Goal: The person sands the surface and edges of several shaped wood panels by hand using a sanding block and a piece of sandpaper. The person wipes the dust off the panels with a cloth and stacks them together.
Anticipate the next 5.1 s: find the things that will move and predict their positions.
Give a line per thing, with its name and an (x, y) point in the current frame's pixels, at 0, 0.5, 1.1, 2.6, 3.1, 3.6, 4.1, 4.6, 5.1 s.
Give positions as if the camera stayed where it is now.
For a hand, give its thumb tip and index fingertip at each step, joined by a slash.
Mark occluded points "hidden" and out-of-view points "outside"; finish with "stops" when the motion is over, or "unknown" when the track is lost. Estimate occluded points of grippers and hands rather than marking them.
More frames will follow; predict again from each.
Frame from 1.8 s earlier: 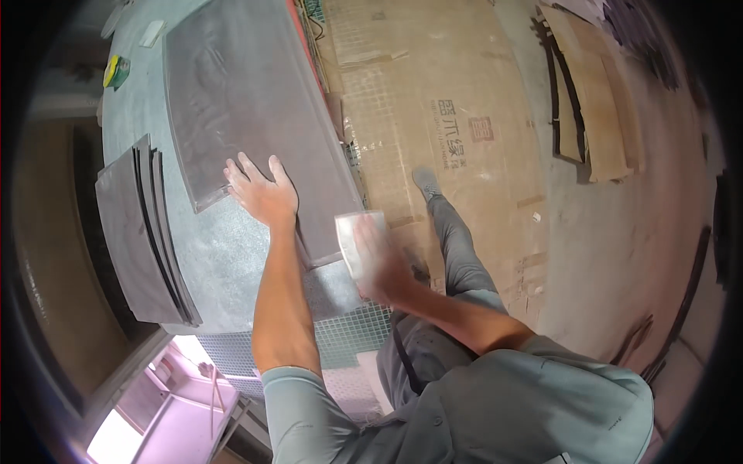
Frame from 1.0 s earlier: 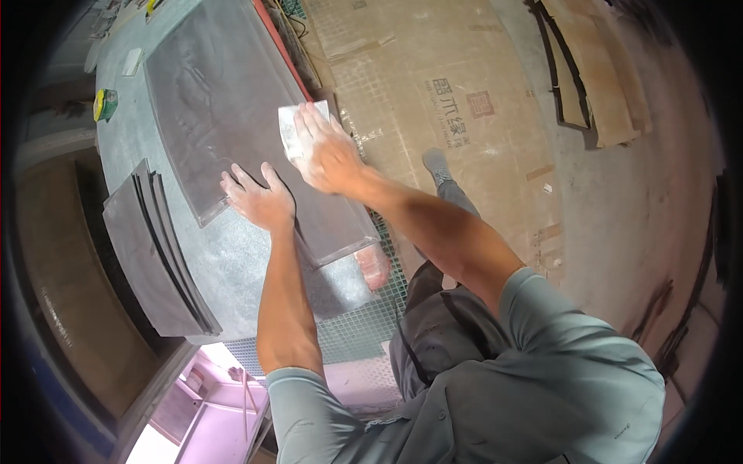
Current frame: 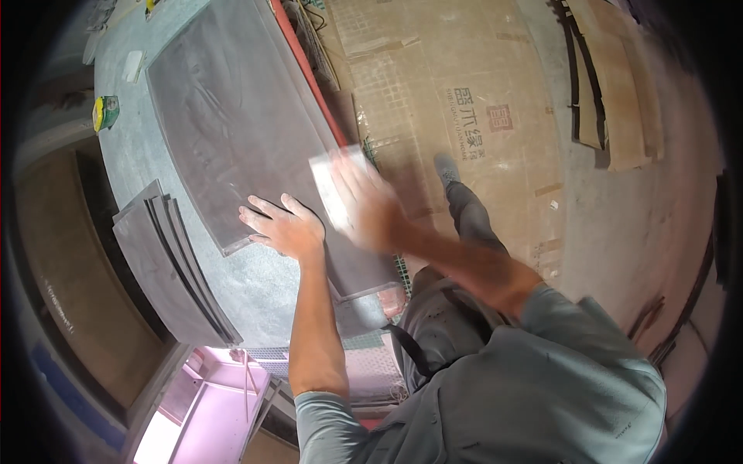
white sanding block: (341, 186) (385, 275) outside outside (350, 131) (392, 267) (370, 265) (353, 267) (376, 259)
dark wood panel with curved cutout: (250, 139) (252, 132) (244, 104) (239, 103) (239, 136) (242, 164) (242, 179) (246, 191) (246, 190)
left hand: (285, 195)/(249, 198) (268, 163)/(235, 169) (281, 172)/(242, 172) (286, 164)/(246, 167) (292, 138)/(268, 159) (390, 232)/(377, 286) (373, 241)/(358, 281) (365, 256)/(341, 278) (390, 242)/(369, 270)
right hand: (338, 215)/(332, 171) (386, 296)/(377, 254) (246, 5)/outside outside (354, 130)/(370, 128) (350, 217)/(315, 235) (321, 220)/(281, 233) stops

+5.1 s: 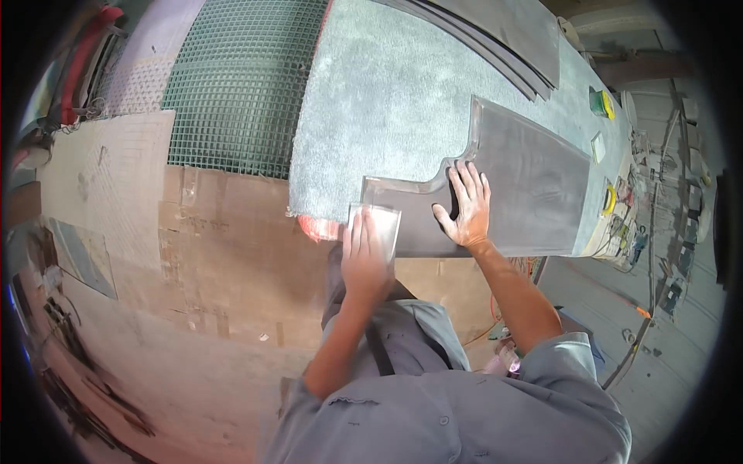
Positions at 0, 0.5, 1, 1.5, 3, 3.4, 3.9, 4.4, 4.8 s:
white sanding block: (375, 232) (372, 236) (373, 195) (368, 262) (404, 204) (413, 198) (385, 198) stops
dark wood panel with curved cutout: (509, 191) (510, 190) (510, 192) (508, 190) (516, 192) (507, 189) (500, 195) (493, 192) (492, 190)
left hand: (386, 253)/(367, 221) (391, 245)/(365, 208) (392, 221)/(365, 183) (386, 269)/(363, 232) (380, 215)/(415, 190) (386, 205)/(427, 187) (357, 204)/(404, 188) (356, 199)/(401, 188) (353, 206)/(395, 188)
right hand: (436, 206)/(452, 170) (435, 205)/(452, 169) (436, 204)/(452, 168) (437, 204)/(453, 169) (468, 188)/(484, 170) (465, 206)/(491, 195) (471, 209)/(494, 199) stops

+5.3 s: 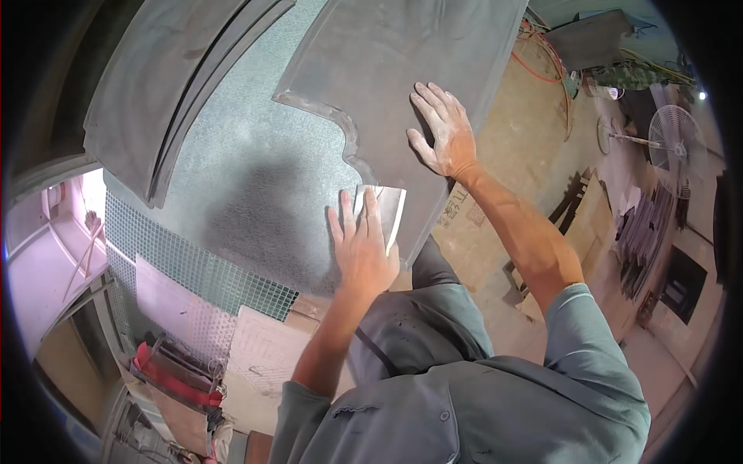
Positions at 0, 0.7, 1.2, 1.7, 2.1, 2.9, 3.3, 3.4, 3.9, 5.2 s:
white sanding block: (380, 217) (383, 190) (368, 173) (360, 135) (364, 171) (370, 215) (375, 225) (375, 234) (366, 158) (382, 214)
dark wood panel with curved cutout: (401, 90) (406, 81) (408, 75) (405, 70) (405, 73) stops
left hand: (389, 239)/(368, 190) (404, 204)/(357, 170) (389, 193)/(347, 154) (388, 163)/(343, 126) (369, 198)/(347, 144) (374, 242)/(354, 190) (384, 249)/(361, 203) (389, 248)/(361, 206) (390, 178)/(342, 147) (383, 245)/(366, 194)

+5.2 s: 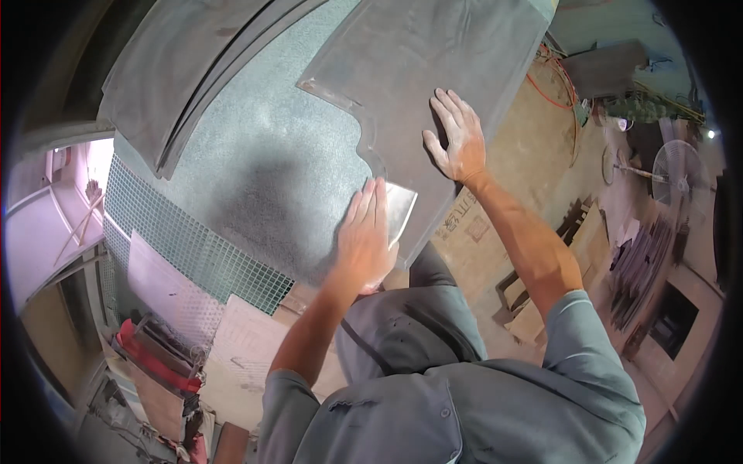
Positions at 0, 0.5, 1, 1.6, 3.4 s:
white sanding block: (389, 212) (394, 199) (375, 132) (390, 132) (329, 83)
dark wood panel with curved cutout: (426, 84) (428, 81) (430, 69) (433, 55) (430, 50)
left hand: (386, 243)/(376, 190) (412, 214)/(375, 168) (407, 143)/(353, 123) (416, 140)/(364, 122) (372, 85)/(310, 88)
right hand: (428, 133)/(435, 101) (430, 136)/(436, 103) (430, 137)/(436, 102) (379, 51)/(377, 15) (379, 61)/(375, 19)

